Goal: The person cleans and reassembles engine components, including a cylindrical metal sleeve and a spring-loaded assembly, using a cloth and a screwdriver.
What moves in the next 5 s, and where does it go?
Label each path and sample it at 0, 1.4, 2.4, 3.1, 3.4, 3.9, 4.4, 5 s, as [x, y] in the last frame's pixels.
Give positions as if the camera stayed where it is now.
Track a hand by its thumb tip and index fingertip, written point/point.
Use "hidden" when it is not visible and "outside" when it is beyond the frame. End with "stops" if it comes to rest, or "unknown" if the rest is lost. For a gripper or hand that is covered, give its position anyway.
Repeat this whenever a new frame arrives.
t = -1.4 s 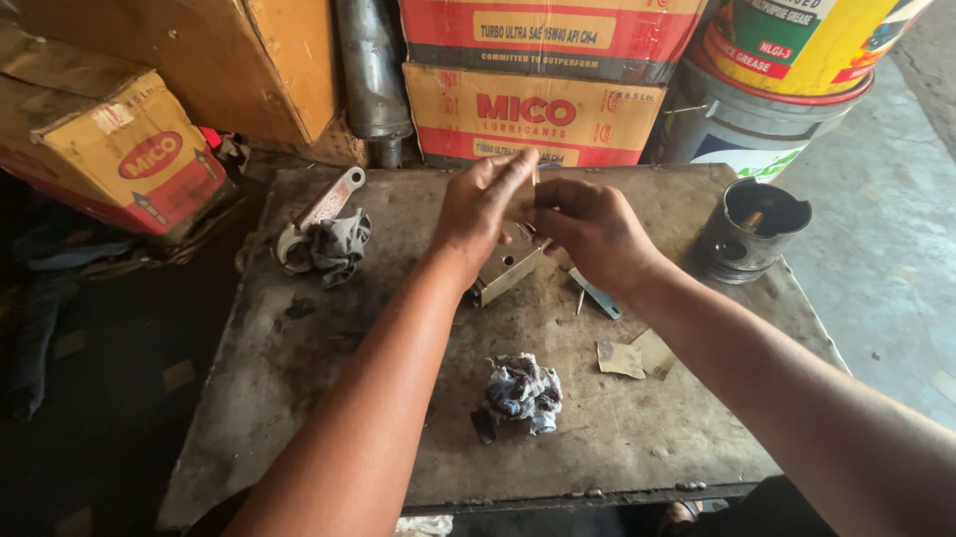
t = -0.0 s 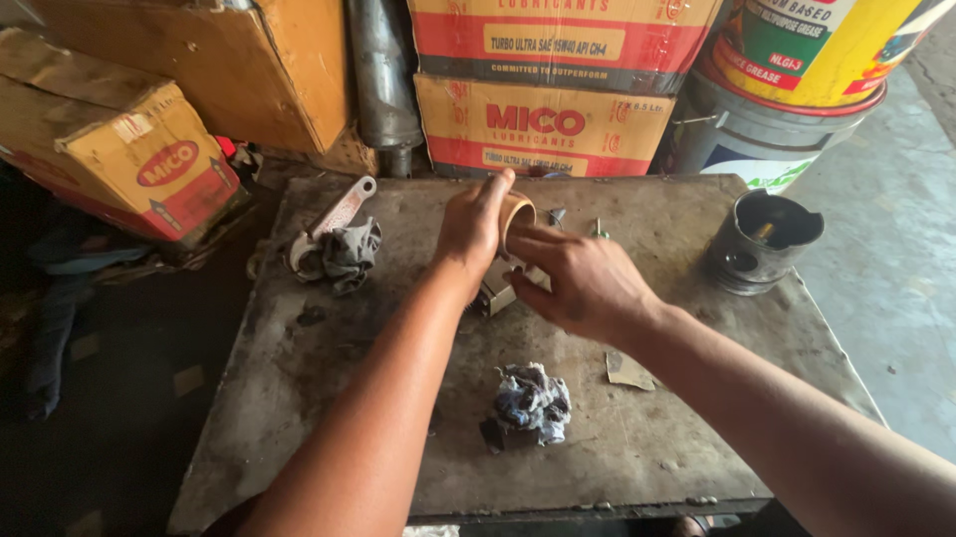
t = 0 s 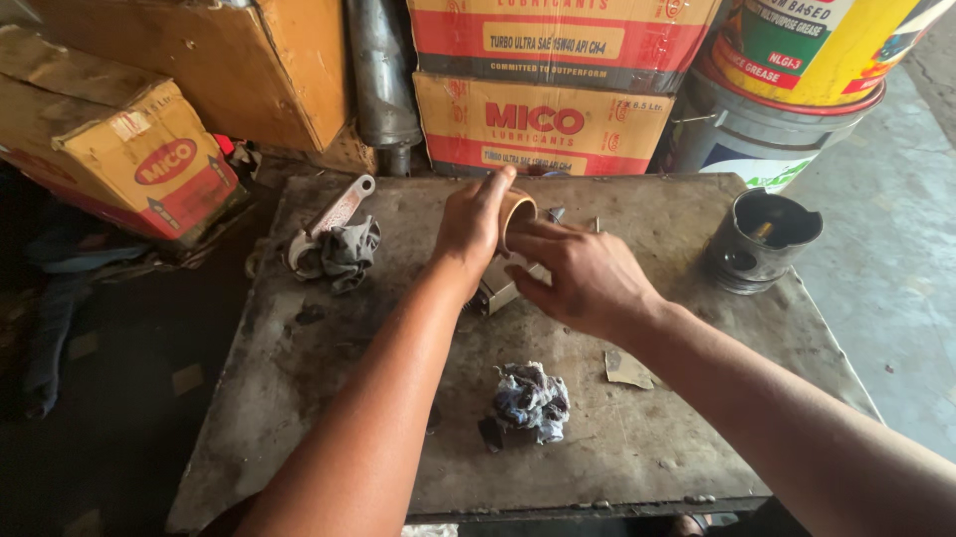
brass cylindrical sleeve: [515, 221] [523, 212] [501, 193] [508, 194] [516, 201] [515, 196] [523, 203] [543, 229]
crumpled blue-white cloth: [530, 403] [530, 403] [503, 498] [518, 445] [524, 423] [533, 391] [522, 378] [522, 378]
left hand: [506, 170]/[524, 198] [509, 165]/[530, 209] [479, 146]/[499, 192] [489, 148]/[506, 189] [496, 155]/[515, 196] [496, 147]/[512, 191] [507, 155]/[517, 192] [538, 183]/[546, 218]
right hand: [516, 279]/[512, 251] [528, 252]/[518, 229] [531, 405]/[523, 383] [656, 357]/[631, 337] [672, 367]/[641, 345] [549, 345]/[534, 347] [540, 256]/[534, 232] [530, 271]/[528, 253]

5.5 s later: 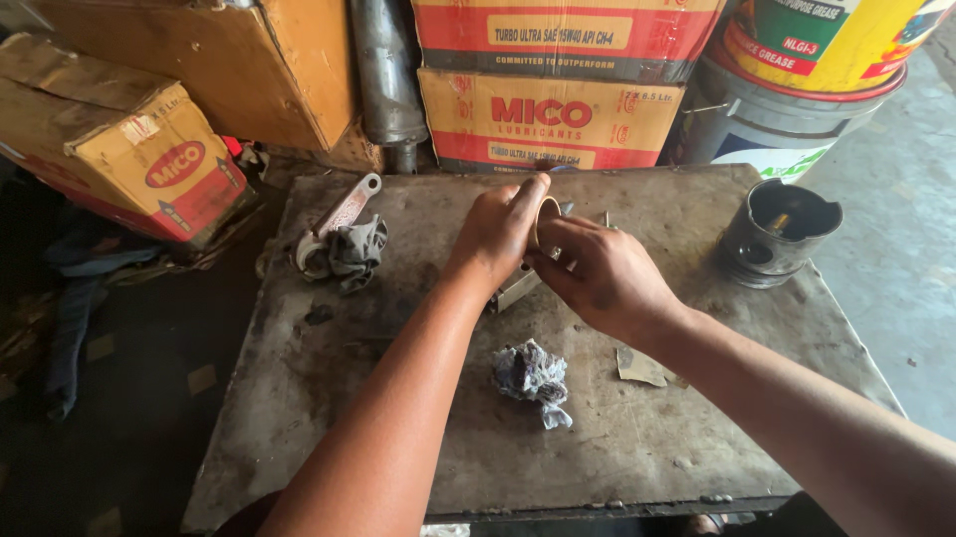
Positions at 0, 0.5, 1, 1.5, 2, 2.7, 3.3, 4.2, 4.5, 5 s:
brass cylindrical sleeve: [545, 225] [537, 205] [528, 197] [548, 181] [540, 201] [530, 215] [528, 207] [522, 199] [531, 194] [527, 193]
left hand: [541, 175]/[537, 222] [532, 163]/[525, 207] [512, 151]/[533, 177] [530, 154]/[551, 208] [533, 153]/[547, 213] [517, 174]/[525, 212] [507, 170]/[526, 198] [506, 170]/[527, 195] [508, 160]/[530, 176] [508, 152]/[533, 180]
right hand: [535, 265]/[540, 252] [529, 267]/[515, 229] [522, 268]/[511, 217] [566, 225]/[559, 207] [556, 244]/[546, 221] [520, 287]/[503, 243] [534, 251]/[515, 227] [526, 275]/[506, 228] [542, 234]/[504, 211] [555, 216]/[513, 201]

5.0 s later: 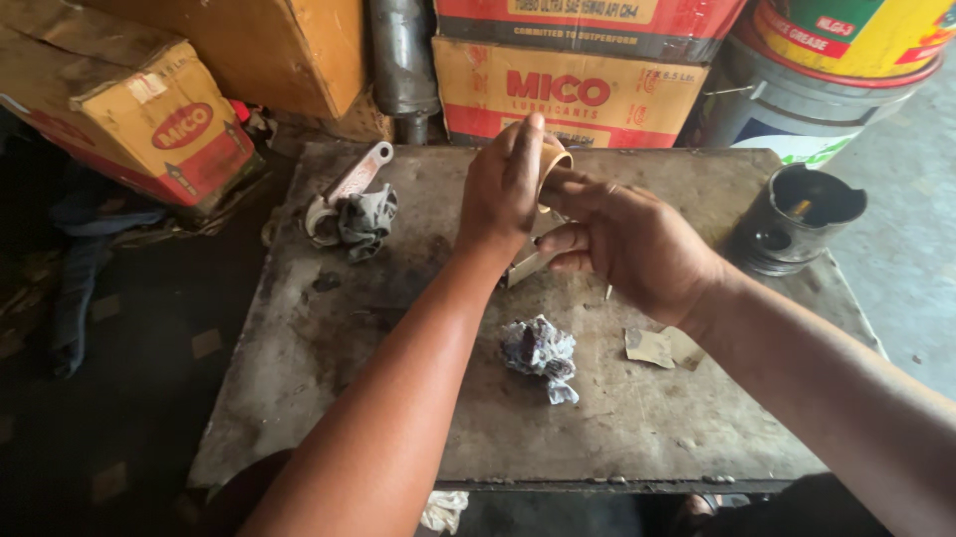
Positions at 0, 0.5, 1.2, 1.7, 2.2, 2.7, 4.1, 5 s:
brass cylindrical sleeve: [553, 167] [569, 189] [541, 175] [545, 185] [540, 182] [591, 202] hidden hidden
crumpled blue-white cloth: [539, 354] [539, 354] [539, 354] [539, 354] [551, 312] [621, 206] [731, 199] [621, 147]
left hand: [537, 123]/[558, 155] [564, 138]/[561, 199] [577, 158]/[553, 179] [545, 140]/[538, 175] [539, 145]/[539, 182] [606, 185]/[587, 197] [595, 175]/[559, 105] [612, 194]/[579, 112]
right hand: [583, 190]/[538, 174] [570, 230]/[558, 213] [562, 215]/[549, 208] [592, 280]/[596, 272] [544, 305]/[537, 283] [591, 221]/[595, 191] [709, 213]/[746, 215] [673, 118]/[603, 141]

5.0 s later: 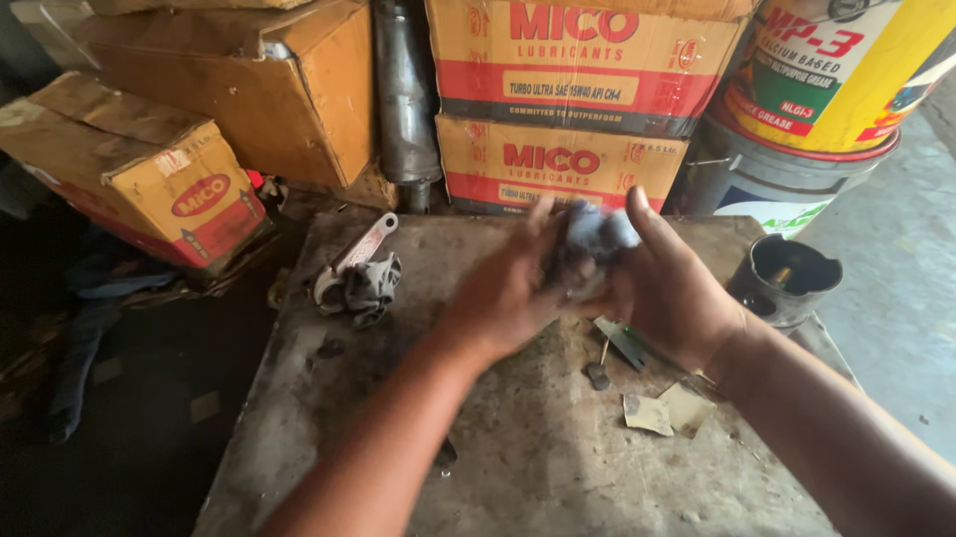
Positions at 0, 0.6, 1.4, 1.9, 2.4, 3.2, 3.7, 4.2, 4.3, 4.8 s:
brass cylindrical sleeve: hidden [636, 300] [689, 342] stops
crumpled blue-white cloth: [587, 243] [434, 325] [451, 356] [474, 397] stops
spring-loaded metal block assembly: [535, 313] [535, 313] [520, 300] [534, 314] [539, 290] [529, 296] [517, 311] [515, 308] [513, 306] [517, 313]
green-handled screwdriver: [667, 357] [667, 357] [667, 357] [667, 357] [667, 357] [667, 357] [667, 357] [677, 365] [672, 364] [608, 225]
left hand: [589, 268]/[557, 194] [444, 332]/[419, 315] [490, 341]/[467, 334] [526, 238]/[520, 279] [551, 291]/[531, 258] [518, 277]/[519, 261] [516, 285]/[501, 284] [514, 325]/[494, 296] [512, 340]/[487, 259] [498, 343]/[498, 273]
right hand: [640, 201]/[581, 216] [619, 304]/[618, 295] [537, 361]/[538, 274] [533, 355]/[541, 293] [544, 314]/[550, 257] [531, 301]/[535, 270] [593, 283]/[587, 274] [630, 336]/[646, 330] [624, 335]/[639, 326] [624, 205]/[631, 195]

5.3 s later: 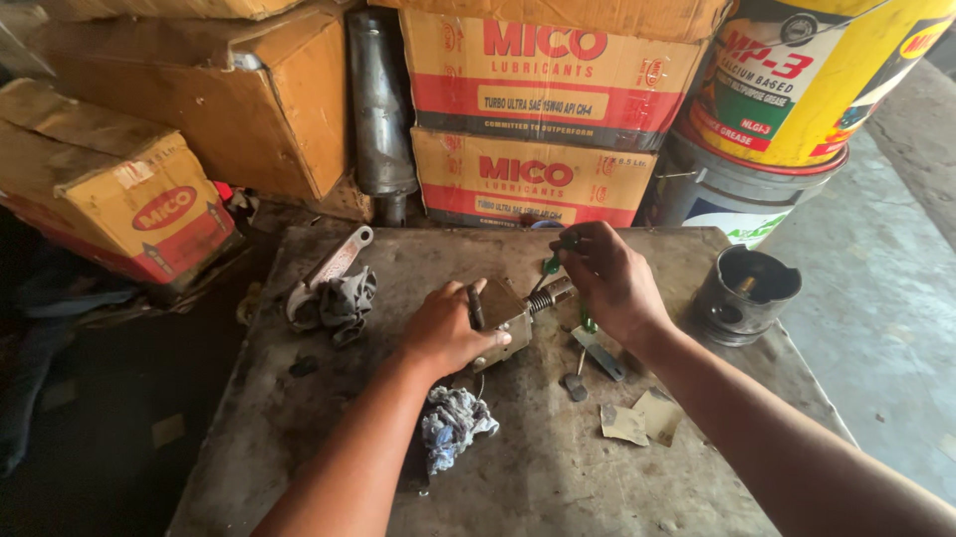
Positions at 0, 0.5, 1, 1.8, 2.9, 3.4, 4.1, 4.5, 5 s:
spring-loaded metal block assembly: [502, 322] [493, 327] [518, 341] [522, 324] [526, 329] [522, 341] stops
green-handled screwdriver: [551, 265] [521, 261] [556, 241] [534, 263] [530, 265] [522, 285] [524, 283] [519, 291] [518, 290]
left hand: [508, 339]/[480, 278] [473, 358]/[448, 288] [535, 355]/[503, 315] [547, 346]/[487, 313] [540, 353]/[498, 302] [538, 292]/[521, 279] [527, 287]/[512, 290] [532, 282]/[507, 274] [532, 288]/[516, 292]
right hand: [563, 255]/[569, 240] [533, 238]/[549, 217] [564, 213]/[583, 195] [542, 249]/[551, 228] [534, 252]/[546, 226] [524, 276]/[520, 247] [531, 266]/[515, 240] [518, 269]/[513, 246] [522, 274]/[514, 246]

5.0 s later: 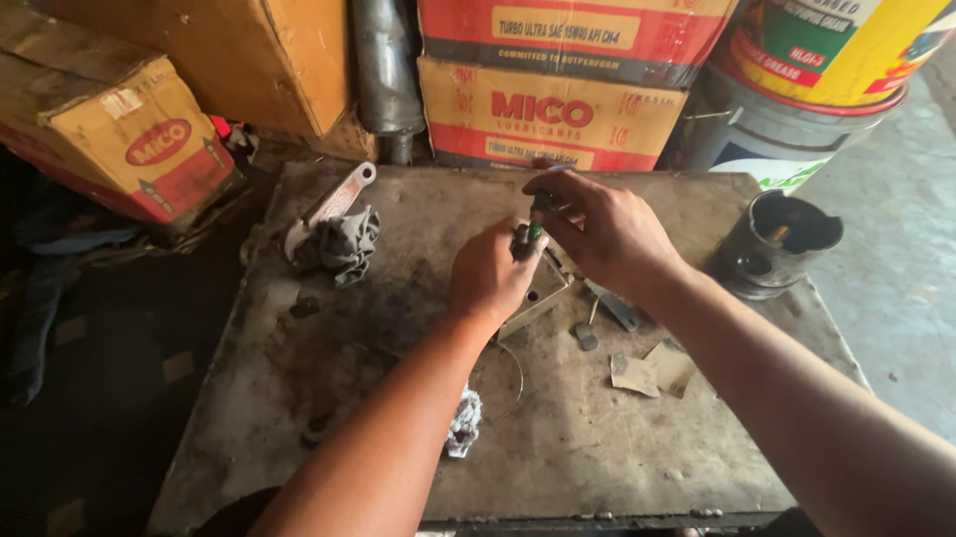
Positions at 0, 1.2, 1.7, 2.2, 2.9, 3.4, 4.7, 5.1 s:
left hand: [547, 235]/[530, 239] [537, 245]/[535, 236] [536, 266]/[537, 240] [529, 267]/[525, 247] [534, 266]/[527, 246] [542, 242]/[527, 232] stops
right hand: [538, 216]/[530, 186] [540, 213]/[540, 185] [551, 211]/[548, 171] [547, 220]/[541, 198] [543, 221]/[539, 202] [534, 219]/[526, 183] [548, 218]/[547, 194] [538, 219]/[558, 213]

